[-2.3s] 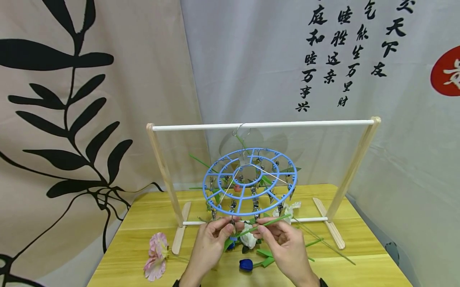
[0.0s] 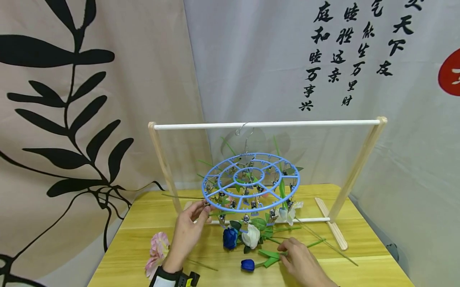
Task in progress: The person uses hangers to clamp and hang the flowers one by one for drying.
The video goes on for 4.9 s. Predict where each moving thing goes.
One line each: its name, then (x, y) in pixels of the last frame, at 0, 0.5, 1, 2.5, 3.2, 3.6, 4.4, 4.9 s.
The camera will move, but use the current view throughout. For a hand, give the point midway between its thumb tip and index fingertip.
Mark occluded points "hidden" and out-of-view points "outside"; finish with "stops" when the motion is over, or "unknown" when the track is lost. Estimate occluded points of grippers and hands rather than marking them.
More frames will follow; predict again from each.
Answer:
blue tulip: (271, 261) (274, 261) (274, 257) (255, 253) (249, 254) (255, 247) (264, 240) (268, 238)
left hand: (207, 204) (199, 208) (202, 227) (255, 257) (247, 256) (245, 251) (249, 237) (249, 228)
right hand: (275, 254) (280, 259) (277, 255) (257, 251) (251, 251) (260, 249) (270, 236) (268, 235)

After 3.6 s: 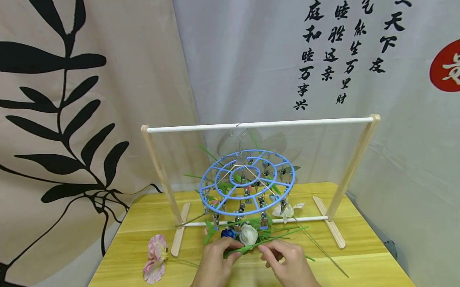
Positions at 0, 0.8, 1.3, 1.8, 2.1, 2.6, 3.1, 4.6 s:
blue tulip: (249, 248) (258, 241) (260, 238) (258, 235) (256, 234) (253, 234) stops
left hand: (241, 252) (245, 238) (245, 229) (240, 223) (238, 220) (235, 221) stops
right hand: (256, 249) (266, 236) (264, 235) (258, 235) (254, 234) (250, 233) (248, 232) (245, 233)

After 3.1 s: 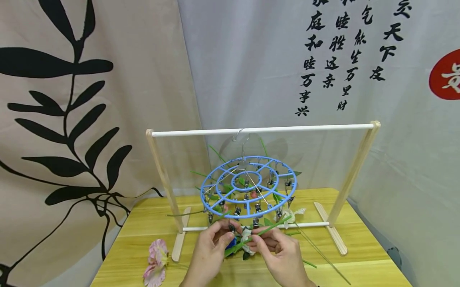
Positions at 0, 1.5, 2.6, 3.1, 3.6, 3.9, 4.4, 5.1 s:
blue tulip: (252, 238) (254, 237) (253, 236) (246, 233) (230, 232) (211, 220) (206, 215) (209, 222)
left hand: (235, 228) (235, 227) (235, 227) (227, 223) (218, 219) (213, 216) (208, 216) (202, 229)
right hand: (251, 236) (247, 237) (245, 236) (246, 242) (255, 248) (261, 250) (274, 250) (281, 257)

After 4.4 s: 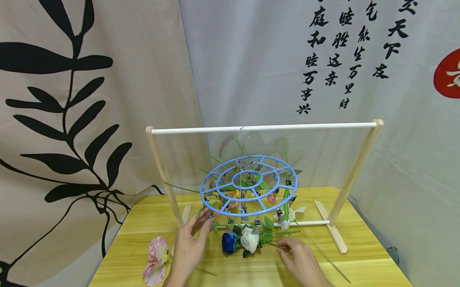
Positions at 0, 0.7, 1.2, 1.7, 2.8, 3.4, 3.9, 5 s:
white rose: (254, 240) (254, 240) (253, 242) (254, 241) (252, 245) (247, 244) (249, 245) (263, 246)
blue rose with dark leaves: (232, 242) (232, 242) (232, 242) (232, 242) (235, 258) (229, 263) (247, 276) (247, 276)
left hand: (208, 214) (202, 227) (215, 239) (227, 247) (235, 253) (258, 258) (258, 253) (257, 245)
right hand: (274, 249) (281, 255) (282, 255) (285, 246) (278, 252) (275, 251) (272, 250) (278, 234)

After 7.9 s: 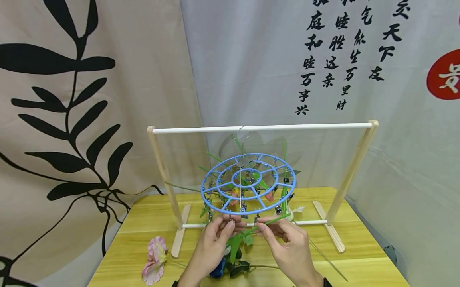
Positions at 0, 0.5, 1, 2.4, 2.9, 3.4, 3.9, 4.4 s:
white rose: (247, 234) (246, 234) (246, 232) (244, 232) (238, 229) (227, 228) (225, 232) (225, 233)
left hand: (236, 219) (234, 219) (230, 220) (235, 220) (228, 217) (218, 212) (212, 208) (206, 210)
right hand: (257, 225) (257, 224) (255, 224) (251, 227) (255, 230) (259, 248) (260, 262) (260, 267)

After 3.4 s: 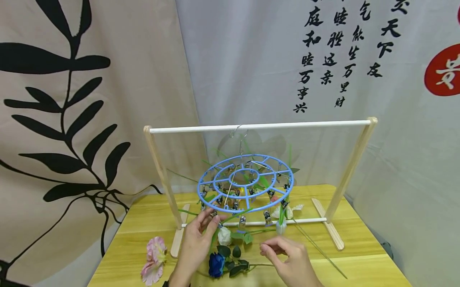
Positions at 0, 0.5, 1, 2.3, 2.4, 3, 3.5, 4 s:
blue rose with dark leaves: (235, 264) (235, 264) (235, 264) (236, 262) (235, 260) (232, 257) (230, 256) (241, 251)
left hand: (217, 211) (211, 207) (205, 210) (231, 252) (237, 255) (239, 258) (239, 251) (245, 246)
right hand: (258, 247) (259, 261) (260, 266) (258, 262) (256, 262) (254, 259) (258, 244) (259, 239)

